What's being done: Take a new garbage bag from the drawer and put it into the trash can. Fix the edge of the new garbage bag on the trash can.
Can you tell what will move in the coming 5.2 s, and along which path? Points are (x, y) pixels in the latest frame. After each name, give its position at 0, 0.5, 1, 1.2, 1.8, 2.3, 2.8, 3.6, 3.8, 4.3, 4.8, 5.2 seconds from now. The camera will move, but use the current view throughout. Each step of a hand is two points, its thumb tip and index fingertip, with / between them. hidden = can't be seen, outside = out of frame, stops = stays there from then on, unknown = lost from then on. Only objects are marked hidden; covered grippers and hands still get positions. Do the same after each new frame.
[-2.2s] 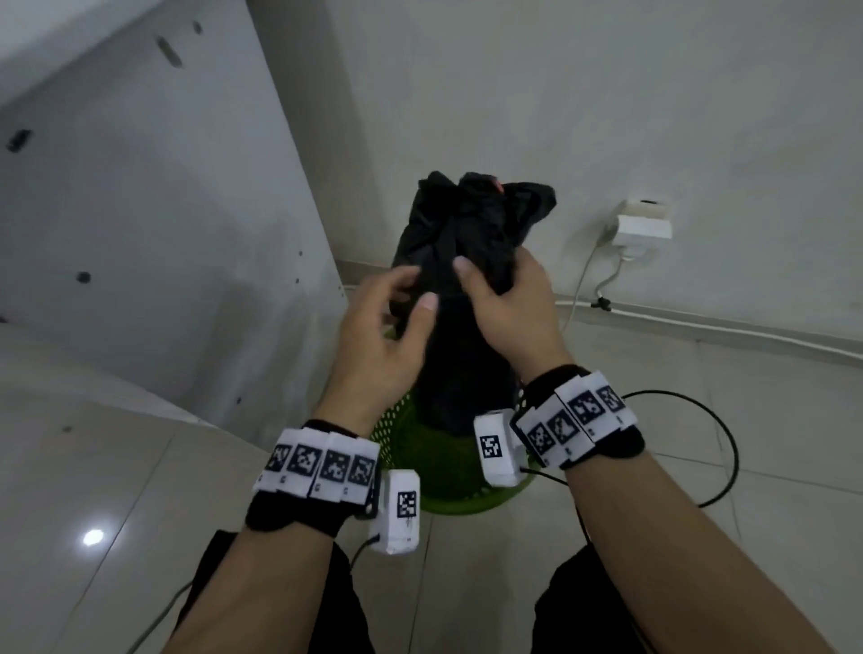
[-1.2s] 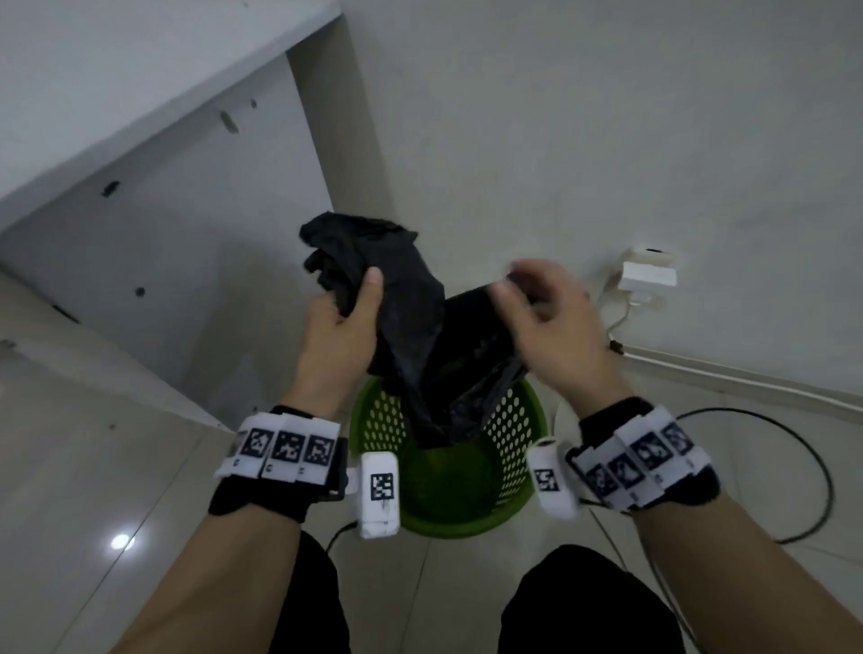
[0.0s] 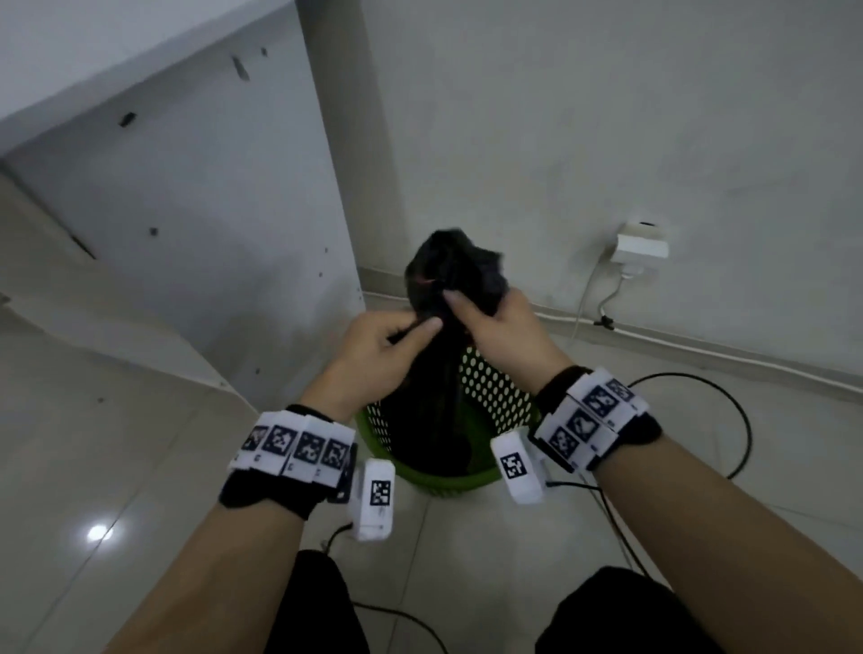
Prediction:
black garbage bag: (438, 337) (419, 348) (420, 379) (418, 373) (455, 304) (473, 367) (430, 384) (417, 421) (415, 420) (435, 407) (455, 397) (454, 419)
left hand: (437, 320)/(438, 343) (328, 269)/(353, 261) (368, 239)/(387, 233) (439, 320)/(456, 294) (292, 235)/(294, 229) (448, 341)/(448, 332) (430, 316)/(429, 324) (406, 334)/(407, 333) (395, 334)/(409, 334) (422, 321)/(427, 324) (391, 313)/(399, 316) (389, 326)/(388, 348)
right hand: (444, 292)/(441, 289) (556, 261)/(562, 240) (473, 303)/(429, 294) (448, 290)/(435, 225) (621, 275)/(619, 276) (596, 300)/(606, 301) (459, 365)/(465, 373) (499, 354)/(498, 352) (466, 361)/(487, 338) (476, 323)/(475, 324) (534, 331)/(518, 317) (537, 389)/(530, 396)

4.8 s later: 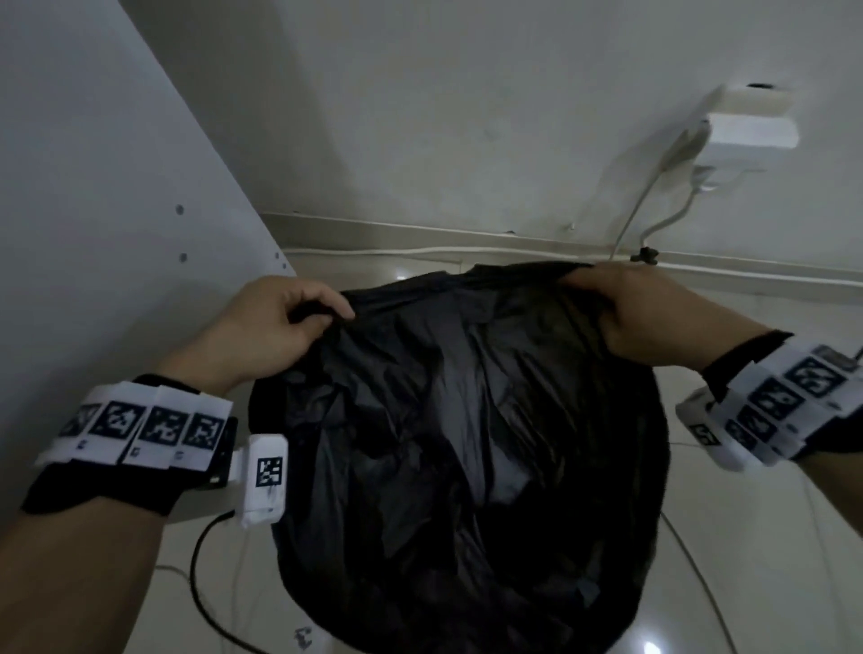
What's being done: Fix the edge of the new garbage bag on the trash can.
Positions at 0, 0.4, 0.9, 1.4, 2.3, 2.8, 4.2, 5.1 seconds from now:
black garbage bag: (465, 456) (466, 480) (457, 491) (449, 439) (519, 529) (577, 580) (485, 596) (475, 405)
green perforated trash can: (456, 479) (456, 479) (456, 479) (456, 479) (524, 544) (577, 590) (483, 577) (470, 394)
left hand: (328, 318)/(344, 323) (329, 341)/(337, 374) (292, 554)/(314, 496) (283, 533)/(281, 506) (381, 510)/(395, 426) (422, 526)/(457, 439) (331, 509)/(368, 456) (376, 433)/(359, 431)
right hand: (585, 317)/(549, 290) (585, 398)/(576, 411) (643, 493)/(645, 477) (617, 517)/(614, 497) (485, 495)/(509, 440) (467, 561)/(452, 516) (604, 449)/(605, 463) (504, 505)/(484, 495)

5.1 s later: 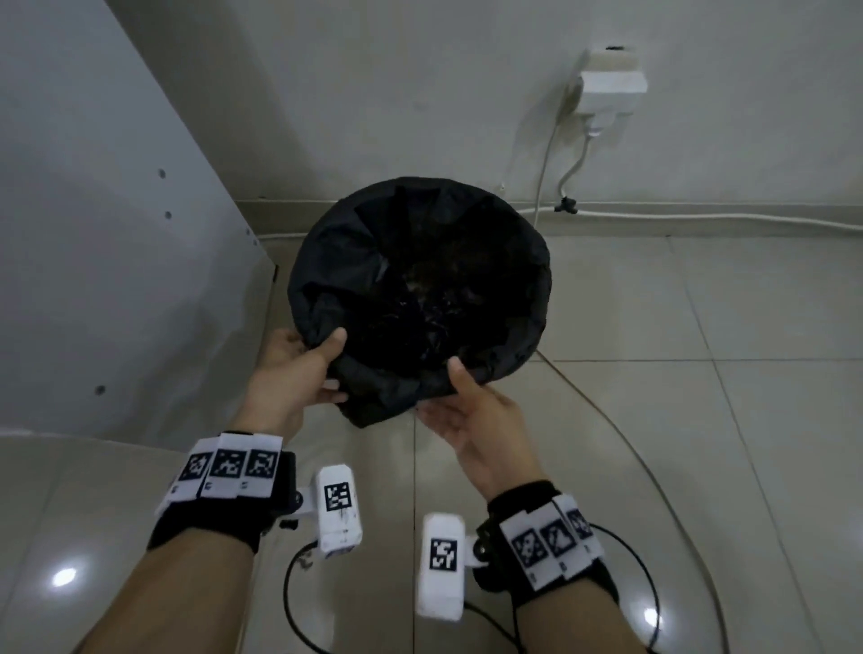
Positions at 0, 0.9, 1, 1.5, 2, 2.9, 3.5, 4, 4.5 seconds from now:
black garbage bag: (421, 297) (442, 275) (445, 276) (454, 279) (451, 266) (449, 275) (456, 268) stops
green perforated trash can: (421, 303) (449, 286) stops
left hand: (344, 327)/(331, 333) (418, 353)/(417, 342) (425, 353)/(425, 346) (439, 382)/(455, 386) (459, 374)/(459, 364) (448, 382)/(461, 379) (447, 373)/(452, 371) (474, 374)/(476, 364) (473, 378)/(481, 388)
right hand: (449, 363)/(438, 373) (470, 387)/(459, 380) (439, 392)/(445, 378) (474, 391)/(464, 390) (481, 385)/(490, 390) (462, 398)/(448, 397) (460, 383)/(457, 379) (483, 381)/(485, 391) (470, 390)/(467, 396)

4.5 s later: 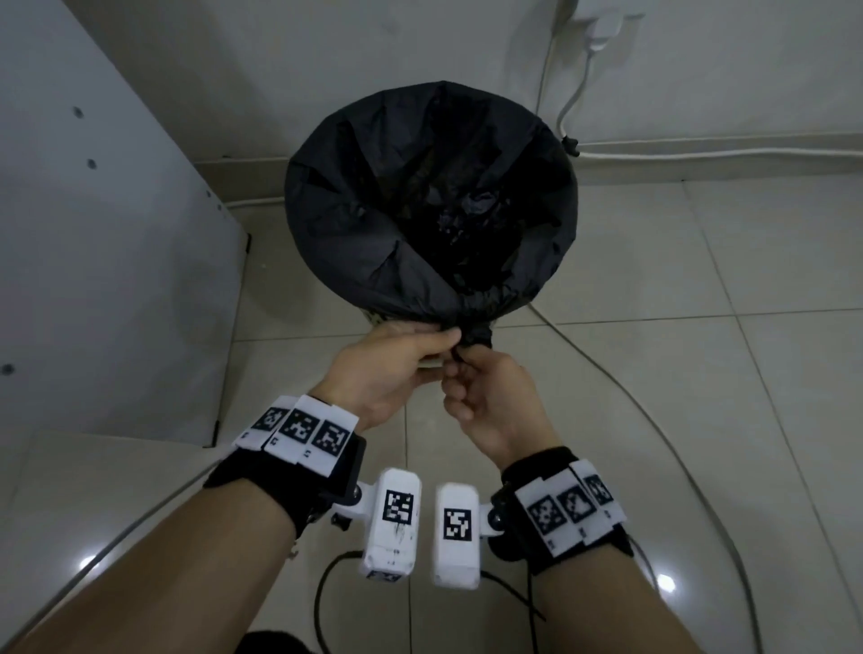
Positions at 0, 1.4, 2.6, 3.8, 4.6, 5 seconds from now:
black garbage bag: (431, 205) (426, 205) (433, 203) (435, 202) (419, 201) (411, 198)
left hand: (458, 336)/(467, 346) (443, 334)/(456, 331) (455, 322)/(456, 326) (458, 293)/(470, 302) (436, 285)/(448, 296) (410, 282)/(424, 296)
right hand: (456, 352)/(452, 357) (473, 329)/(464, 345) (473, 326)/(480, 335) (499, 286)/(489, 287) (479, 289)/(476, 273) (459, 286)/(443, 286)

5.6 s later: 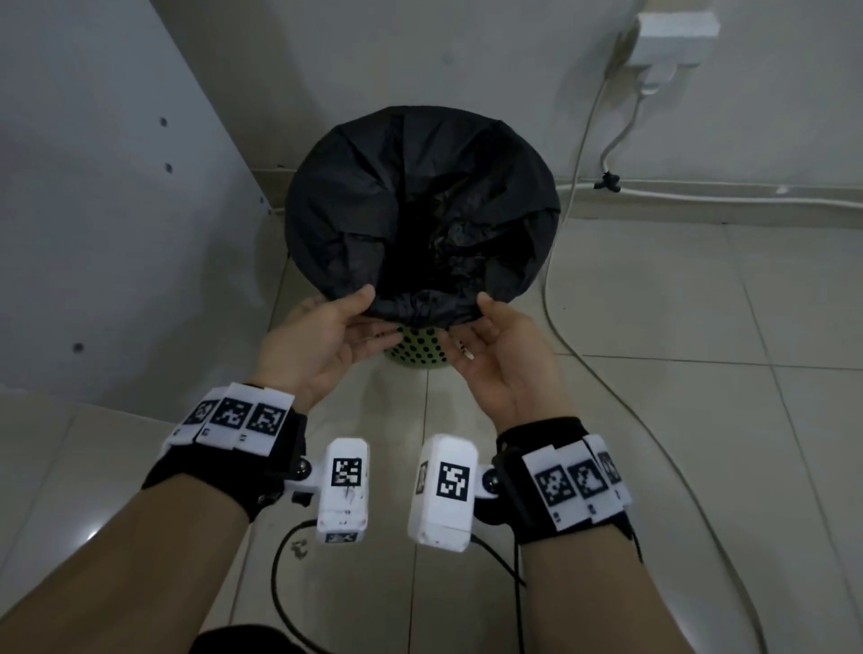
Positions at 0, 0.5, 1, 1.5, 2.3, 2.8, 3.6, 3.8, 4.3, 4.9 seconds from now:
black garbage bag: (422, 216) (437, 220) (438, 222) (450, 220) (479, 229) (484, 228) (456, 214) (452, 216) (435, 223) (438, 225)
green perforated trash can: (422, 248) (436, 251) (438, 252) (449, 253) (475, 260) (479, 260) (453, 248) (449, 250) (435, 256) (439, 258)
left hand: (376, 288)/(383, 294) (376, 295)/(380, 290) (367, 297)/(370, 290) (375, 280)/(379, 280) (398, 275)/(399, 280) (405, 272)/(403, 283) (382, 283)/(379, 272) (366, 282)/(361, 273) (338, 273)/(335, 253) (336, 271)/(339, 244)
right hand: (473, 298)/(464, 297) (490, 296)/(490, 292) (509, 285)/(503, 282) (531, 307)/(518, 296) (518, 338)/(515, 319) (526, 305)/(521, 309) (502, 295)/(494, 289) (510, 291)/(492, 293) (501, 292)/(486, 296) (530, 309)/(520, 294)

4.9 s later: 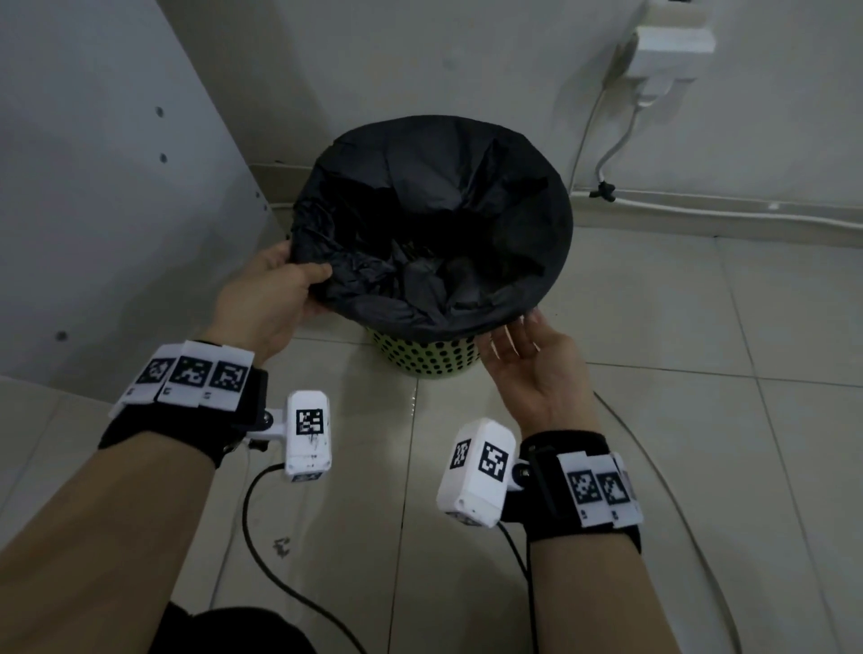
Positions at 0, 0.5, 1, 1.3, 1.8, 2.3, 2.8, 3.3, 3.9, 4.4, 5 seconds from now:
left hand: (328, 268)/(332, 242) (329, 265)/(333, 242) (334, 265)/(336, 244) (332, 263)/(338, 238) (335, 267)/(343, 261) (345, 267)/(348, 271) (336, 261)/(333, 248) (332, 250)/(337, 229) (324, 256)/(331, 243) (319, 254)/(325, 241) (317, 243)/(318, 222)
right hand: (520, 314)/(511, 298) (506, 333)/(502, 310) (528, 314)/(516, 314) (517, 308)/(510, 308) (442, 316)/(440, 302) (468, 306)/(457, 297) (454, 312)/(446, 304) (492, 310)/(480, 302) (500, 322)/(499, 308) (522, 312)/(505, 299) (505, 311)/(496, 302)

